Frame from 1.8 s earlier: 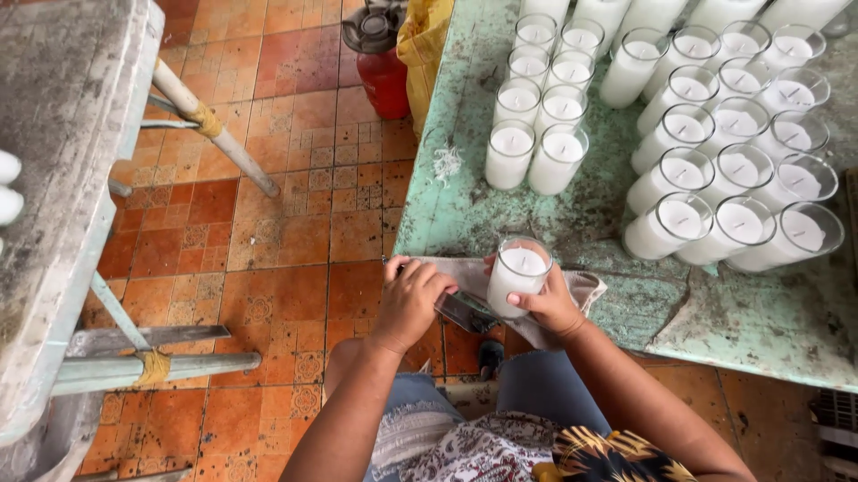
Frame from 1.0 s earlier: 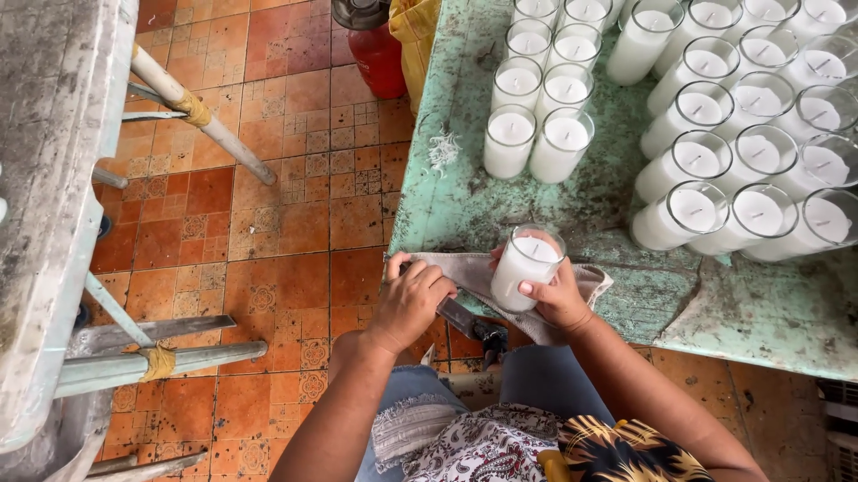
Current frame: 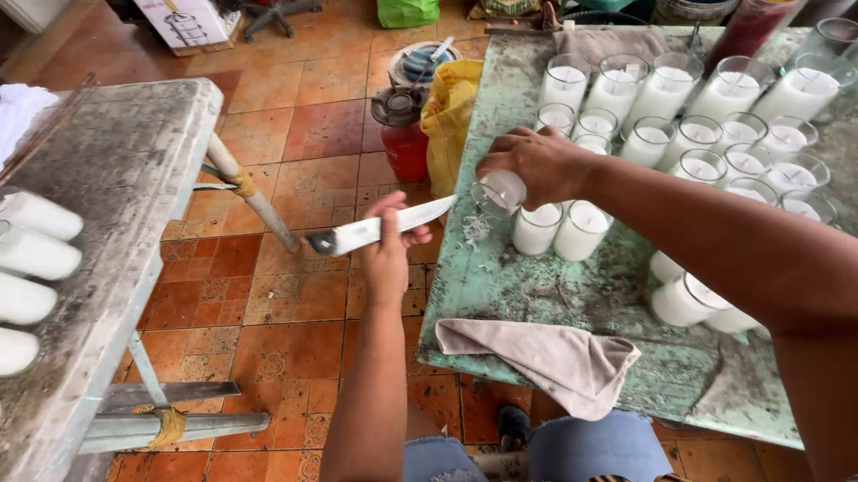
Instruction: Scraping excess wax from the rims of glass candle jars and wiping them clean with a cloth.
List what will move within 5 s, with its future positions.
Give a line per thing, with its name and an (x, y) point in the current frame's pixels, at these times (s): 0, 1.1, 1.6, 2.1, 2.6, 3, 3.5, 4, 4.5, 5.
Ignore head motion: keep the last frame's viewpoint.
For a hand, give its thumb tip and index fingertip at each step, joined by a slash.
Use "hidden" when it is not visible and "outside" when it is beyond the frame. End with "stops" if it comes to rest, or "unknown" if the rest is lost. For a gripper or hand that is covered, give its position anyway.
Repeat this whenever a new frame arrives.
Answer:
white candle in glass jar: (503, 190) (478, 193) (470, 197) (474, 196) (534, 227) (545, 330) stops
knife with dark handle: (381, 226) (413, 228) (413, 228) (408, 227) (421, 250) (420, 246) (428, 240) (419, 240) (429, 234) (398, 241)
left hand: (386, 210)/(400, 192) (431, 216)/(436, 211) (431, 217)/(435, 211) (424, 212)/(428, 206) (441, 247)/(443, 239) (437, 242)/(440, 234) (446, 236)/(449, 228) (437, 239)/(440, 232) (447, 232)/(451, 226) (407, 221)/(406, 209)
right hand: (533, 206)/(480, 172) (507, 186)/(459, 185) (501, 180)/(460, 180) (498, 183)/(461, 179) (511, 269)/(509, 195) (525, 364)/(531, 308) (518, 368)/(527, 305) (520, 365)/(529, 303) stops

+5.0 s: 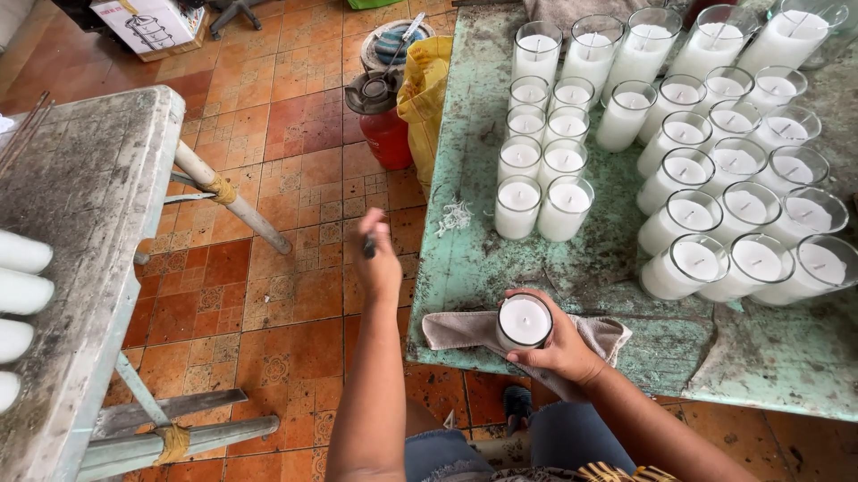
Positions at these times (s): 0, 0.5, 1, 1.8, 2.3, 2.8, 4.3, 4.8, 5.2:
knife with dark handle: (370, 245) (434, 217) (418, 221) (395, 291) (342, 421) (492, 292) (283, 370) (424, 394) (494, 407)
left hand: (377, 223)/(375, 210) (451, 214)/(450, 200) (431, 213)/(436, 202) (410, 269)/(415, 252) (348, 406)/(361, 388) (505, 306)/(491, 299) (249, 362)/(287, 338) (456, 378)/(450, 357) (519, 364)/(523, 351)
right hand: (506, 360)/(510, 294) (505, 364)/(511, 298) (505, 367)/(510, 299) (503, 365)/(509, 300) (504, 356)/(508, 295) (499, 361)/(508, 297) (506, 367)/(515, 295) (506, 363)/(533, 298) (499, 357)/(543, 308)

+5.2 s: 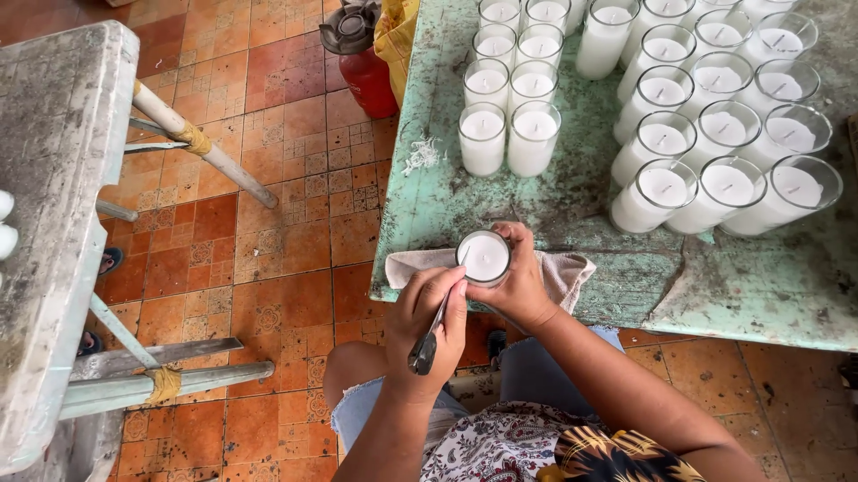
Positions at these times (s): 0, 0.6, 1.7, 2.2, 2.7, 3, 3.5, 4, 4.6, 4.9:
knife with dark handle: (434, 325) (445, 312) (270, 305) (409, 326) (317, 336) (379, 348) (423, 339) (409, 332) (340, 308) (388, 315)
left hand: (462, 283)/(466, 270) (470, 272)/(477, 259) (288, 288)/(291, 283) (422, 328)/(428, 312) (327, 314)/(328, 310) (401, 302)/(399, 300) (439, 308)/(444, 301) (436, 306)/(439, 301) (355, 292)/(356, 286) (415, 295)/(418, 274)
right hand: (461, 287)/(505, 237) (463, 290)/(485, 232) (462, 292)/(475, 223) (463, 291)/(479, 224) (463, 289)/(479, 223) (463, 288)/(479, 222) (463, 287)/(480, 224) (462, 295)/(479, 225) (466, 292)/(478, 229) (451, 289)/(481, 236)

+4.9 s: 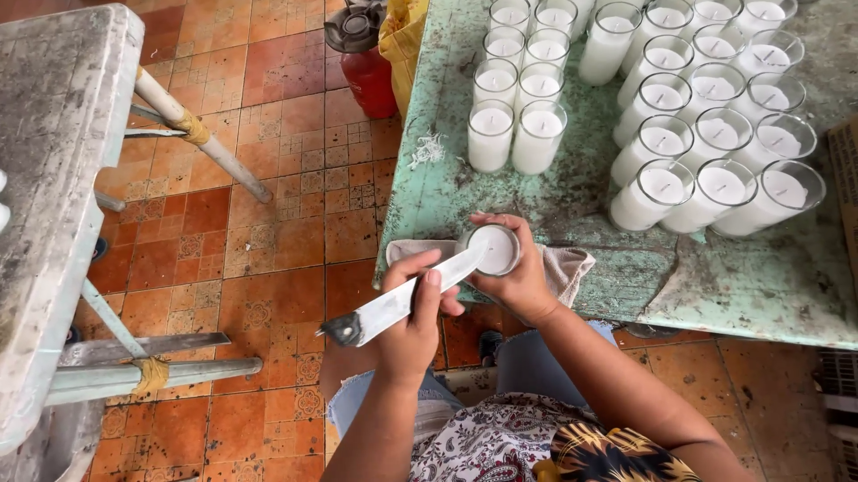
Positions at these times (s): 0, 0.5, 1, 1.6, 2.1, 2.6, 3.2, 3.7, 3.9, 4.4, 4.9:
white candle in glass jar: (492, 250) (491, 259) (487, 259) (486, 259) (484, 258) (482, 260) (481, 262) (480, 264) (480, 264) (479, 271) (478, 274)
knife with dark handle: (402, 295) (418, 289) stops
left hand: (430, 275)/(432, 256) (435, 269)/(444, 250) (433, 272)/(444, 254) (436, 271)/(450, 256) (436, 269)/(454, 256) (440, 268)/(457, 257) (445, 268)/(461, 259) (450, 271)/(465, 265) (449, 273)/(466, 267) (457, 277)/(469, 275) (459, 281)/(470, 280)
right hand: (459, 275)/(490, 225) (455, 283)/(489, 226) (456, 285)/(488, 231) (458, 292)/(484, 231) (458, 293)/(478, 231) (460, 295)/(474, 231) (461, 302)/(466, 237) (467, 305)/(459, 243) (470, 306)/(458, 246) (471, 312)/(454, 253) (474, 316)/(452, 259)

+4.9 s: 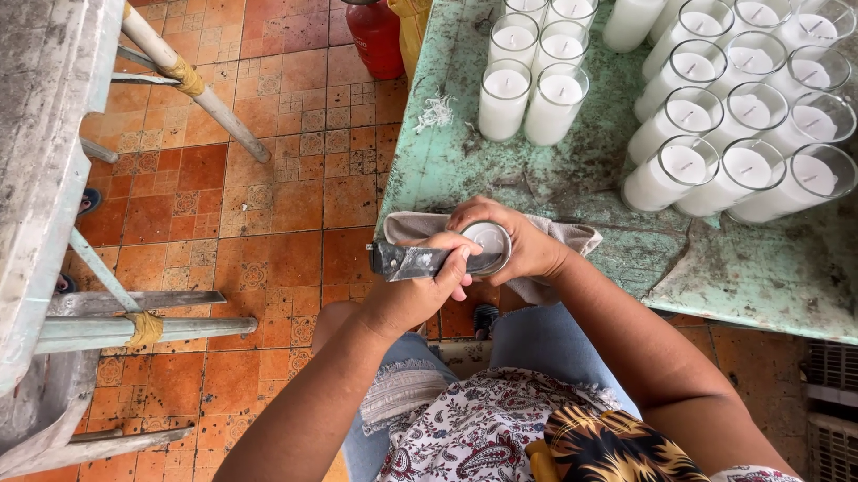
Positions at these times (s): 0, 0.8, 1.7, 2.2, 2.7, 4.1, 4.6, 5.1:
white candle in glass jar: (485, 248) (480, 218) (483, 216) (481, 220) (480, 220) (471, 206) (470, 224) (470, 228)
knife with dark handle: (426, 262) (367, 205) (426, 245) (437, 228) (398, 217) (307, 277) (386, 266) (396, 249)
left hand: (465, 253)/(476, 253) (388, 189)/(404, 160) (465, 217)/(469, 207) (474, 210)/(478, 203) (452, 203)/(460, 194) (337, 256)/(337, 239) (434, 232)/(435, 221) (434, 227)/(440, 218)
right hand: (478, 290)/(458, 229) (486, 252)/(471, 188) (458, 259)/(480, 190) (458, 259)/(476, 192) (461, 259)/(476, 192) (457, 240)/(466, 178) (458, 259)/(472, 203) (456, 263)/(468, 205)

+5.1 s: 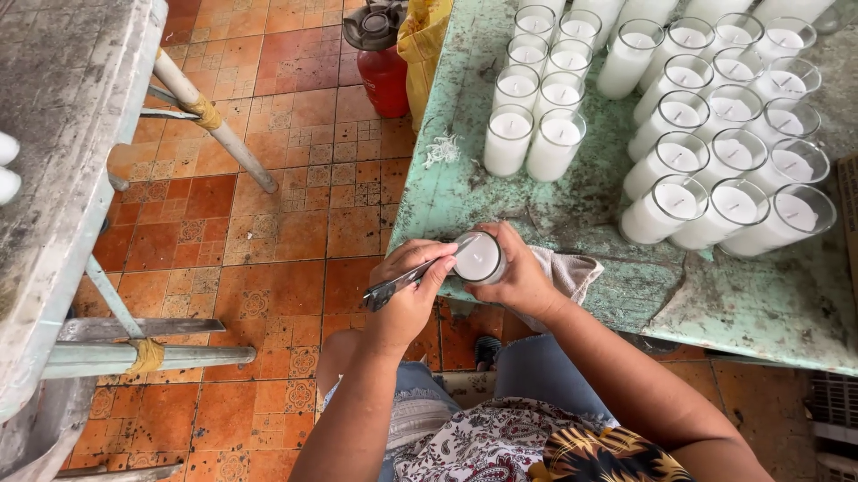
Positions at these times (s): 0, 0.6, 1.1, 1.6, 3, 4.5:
white candle in glass jar: (479, 257) (479, 257) (446, 149) (477, 241) (496, 271) (492, 259)
knife with dark handle: (413, 274) (403, 274) (288, 297) (327, 296) (393, 309) (374, 272)
left hand: (450, 254)/(455, 246) (448, 256)/(451, 250) (301, 277)/(307, 262) (351, 277)/(353, 263) (436, 299)/(433, 275) (423, 262)/(425, 249)
right hand: (465, 291)/(477, 235) (466, 290)/(477, 235) (451, 130)/(430, 142) (455, 275)/(463, 216) (474, 306)/(480, 245) (481, 293)/(484, 231)

